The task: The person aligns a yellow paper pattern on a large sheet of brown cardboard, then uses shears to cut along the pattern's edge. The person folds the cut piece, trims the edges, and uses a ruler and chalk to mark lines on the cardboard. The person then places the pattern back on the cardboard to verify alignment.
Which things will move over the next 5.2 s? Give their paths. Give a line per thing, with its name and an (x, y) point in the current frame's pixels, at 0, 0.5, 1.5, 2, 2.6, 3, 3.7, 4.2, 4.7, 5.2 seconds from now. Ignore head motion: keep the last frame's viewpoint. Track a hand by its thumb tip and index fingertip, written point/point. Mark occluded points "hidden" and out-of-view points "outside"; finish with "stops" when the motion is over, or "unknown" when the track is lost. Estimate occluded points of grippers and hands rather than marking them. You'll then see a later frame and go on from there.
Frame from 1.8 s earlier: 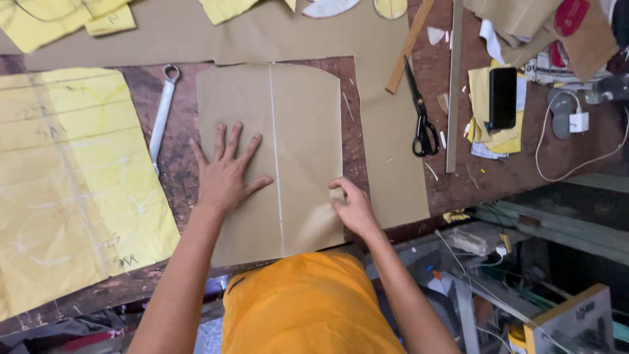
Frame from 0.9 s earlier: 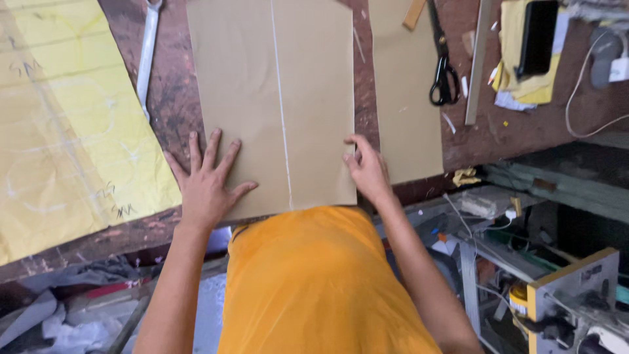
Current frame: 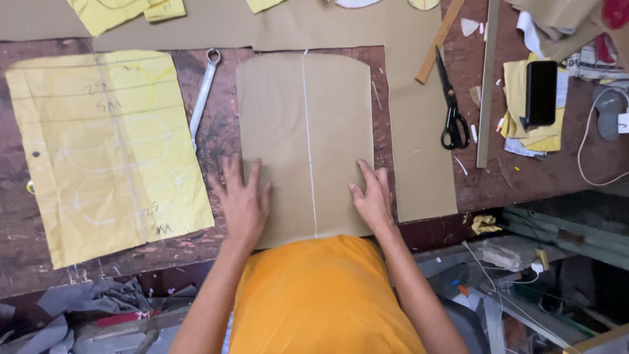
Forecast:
brown cut panel with white center line: (309, 148) (309, 150) (293, 164) (286, 165) stops
long steel ruler: (487, 79) (487, 79) (496, 72) (493, 73) (372, 107) (346, 122) (354, 125) (359, 127) (359, 130) (351, 125)
left hand: (272, 186)/(259, 161) (322, 181)/(289, 147) (346, 200)/(325, 155) (355, 127)/(330, 102) (345, 119)/(325, 100) (337, 105)/(312, 86) (343, 95)/(314, 78) (344, 93)/(318, 82) (340, 96)/(315, 79) (336, 99)/(310, 81)
right hand: (352, 187)/(361, 161) (384, 185)/(390, 163) (490, 93)/(510, 79) (490, 98)/(496, 97) (405, 150)/(413, 126) (383, 155)/(391, 130) (409, 183)/(413, 154) (408, 183)/(414, 160) (408, 184)/(412, 162) (407, 184)/(408, 158)

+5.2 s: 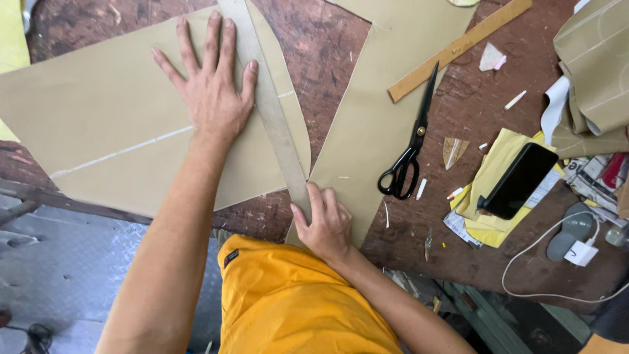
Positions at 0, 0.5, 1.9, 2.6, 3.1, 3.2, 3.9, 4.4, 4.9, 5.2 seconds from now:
left hand: (253, 64)/(228, 20) (253, 66)/(237, 33) (256, 64)/(239, 22) (258, 65)/(242, 21) (255, 57)/(234, 13) (254, 55)/(232, 10) (274, 137)/(252, 44) (271, 142)/(247, 47) (272, 138)/(251, 43) (278, 140)/(253, 44)
right hand: (294, 207)/(308, 182) (293, 205)/(310, 181) (291, 207)/(297, 175) (298, 208)/(301, 181) (301, 207)/(299, 180) (298, 209)/(296, 182) (375, 185)/(378, 176) (420, 187)/(431, 161) (414, 191)/(427, 185) (452, 186)/(468, 179)

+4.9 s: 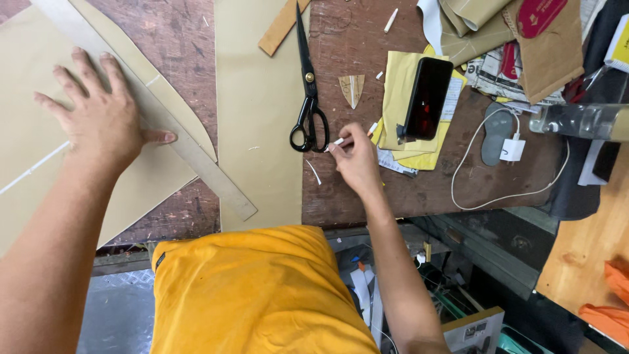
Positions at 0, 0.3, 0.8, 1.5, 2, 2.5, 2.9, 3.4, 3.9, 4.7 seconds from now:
long steel ruler: (155, 110) (154, 110) (148, 104) (133, 108) (124, 119) (120, 111) (130, 117) (146, 127) (146, 127) (110, 114)
orange-tipped chalk stick: (372, 129) (373, 125) (363, 106) (217, 82) (84, 25) (59, 8) (197, 162) (157, 112) (211, 166) (90, 41)
left hand: (170, 141)/(99, 54) (174, 141)/(99, 53) (175, 139)/(102, 53) (166, 142)/(92, 54) (159, 145)/(95, 65) (163, 149)/(99, 69) (169, 151)/(103, 70) (173, 153)/(104, 69) (170, 152)/(101, 67) (163, 153)/(95, 70)
right hand: (329, 145)/(339, 134) (365, 128)/(377, 116) (362, 105)/(364, 102) (217, 84)/(214, 81) (89, 28)/(79, 14) (74, 16)/(58, 5) (203, 163)/(196, 160) (165, 114)/(157, 110) (218, 168)/(211, 163) (99, 34)/(90, 33)

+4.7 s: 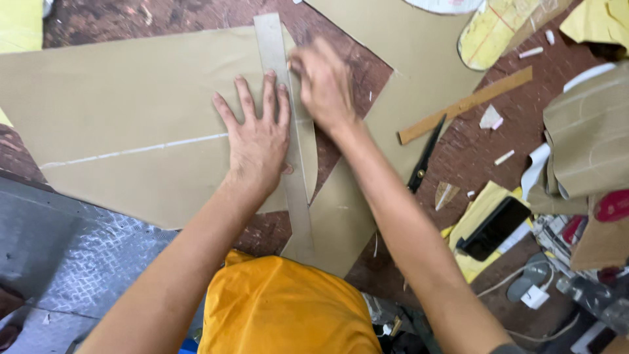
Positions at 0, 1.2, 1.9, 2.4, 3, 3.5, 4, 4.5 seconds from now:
brown cut panel with white center line: (167, 125) (167, 125) (181, 133) (200, 130) (215, 140) (228, 152) (196, 140) (171, 125)
long steel ruler: (286, 138) (285, 138) (328, 156) (453, 180) (434, 168) stops
yellow paper pattern marked 25 SM: (20, 26) (20, 26) (20, 26) (20, 26) (20, 26) (20, 26) (20, 26) outside
orange-tipped chalk stick: (291, 65) (312, 206) (359, 202) hidden hidden hidden hidden hidden
left hand: (283, 172)/(280, 87) (233, 184)/(211, 147) (265, 201)/(260, 153) (295, 165)/(273, 116) (286, 176)/(255, 139) (257, 188)/(234, 150) (141, 144)/(117, 99) outside
right hand: (301, 63)/(296, 59) (298, 211)/(315, 201) (355, 203)/(357, 203) (445, 221)/(436, 223) (383, 223)/(387, 219) (315, 179)/(344, 151) (270, 151)/(301, 117) (229, 132)/(263, 104)

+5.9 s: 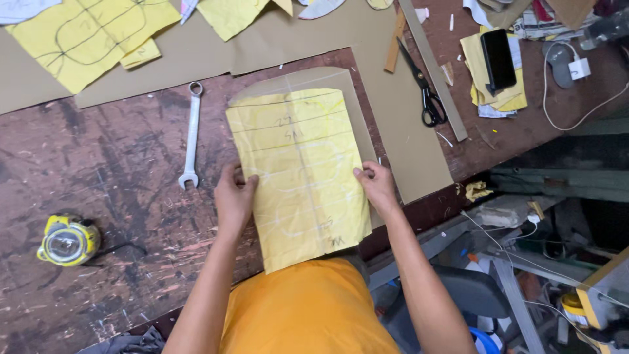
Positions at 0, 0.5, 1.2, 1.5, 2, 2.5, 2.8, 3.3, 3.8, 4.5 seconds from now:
yellow paper pattern marked 25 SM: (302, 177) (308, 165) (310, 170) (310, 169) (310, 162) (311, 160) (312, 160) (317, 160) stops
left hand: (254, 178)/(244, 164) (267, 177)/(247, 145) (273, 173)/(257, 144) (273, 171)/(257, 144) (274, 168)/(261, 141) (275, 165)/(259, 138) (276, 164)/(260, 136) (276, 153)/(259, 124) (274, 136)/(251, 94) (276, 134)/(252, 96)
right hand: (354, 171)/(355, 171) (362, 157)/(367, 154) (365, 157)/(371, 154) (365, 157)/(370, 154) (366, 151)/(370, 149) (367, 151)/(371, 149) (368, 151)/(372, 150) (362, 145)/(369, 130) (334, 138)/(342, 110) (334, 135)/(342, 107)

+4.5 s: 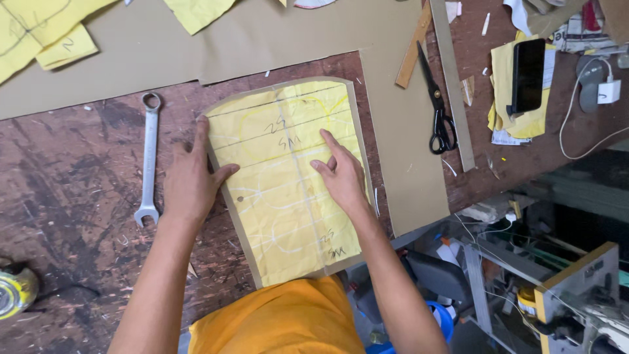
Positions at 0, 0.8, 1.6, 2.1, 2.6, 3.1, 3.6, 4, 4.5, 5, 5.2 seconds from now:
brown cut panel with white center line: (297, 177) (297, 177) (297, 177) (297, 177) (297, 177) (297, 177) (297, 177) (297, 177) (297, 177) (297, 177) (310, 160)
yellow paper pattern marked 25 SM: (297, 179) (292, 177) (291, 177) (292, 175) (291, 175) (294, 177) (288, 182) (277, 164) (177, 124) (43, 70) (19, 82)
orange-tipped chalk stick: hidden hidden hidden hidden hidden hidden hidden hidden (310, 170) (307, 241) hidden
left hand: (237, 171)/(200, 120) (233, 167)/(207, 122) (234, 166)/(207, 124) (233, 165)/(205, 124) (232, 164)/(204, 122) (233, 168)/(205, 127) (223, 156)/(183, 119) (205, 158)/(198, 150) unknown
right hand: (314, 166)/(325, 129) (312, 159)/(321, 123) (346, 138)/(357, 126) (346, 137)/(356, 126) (346, 136)/(358, 120) (312, 135)/(331, 95) (342, 141)/(366, 113) (324, 131)/(329, 125) (302, 173)/(302, 168) (297, 237)/(283, 229) (311, 218)/(295, 207)

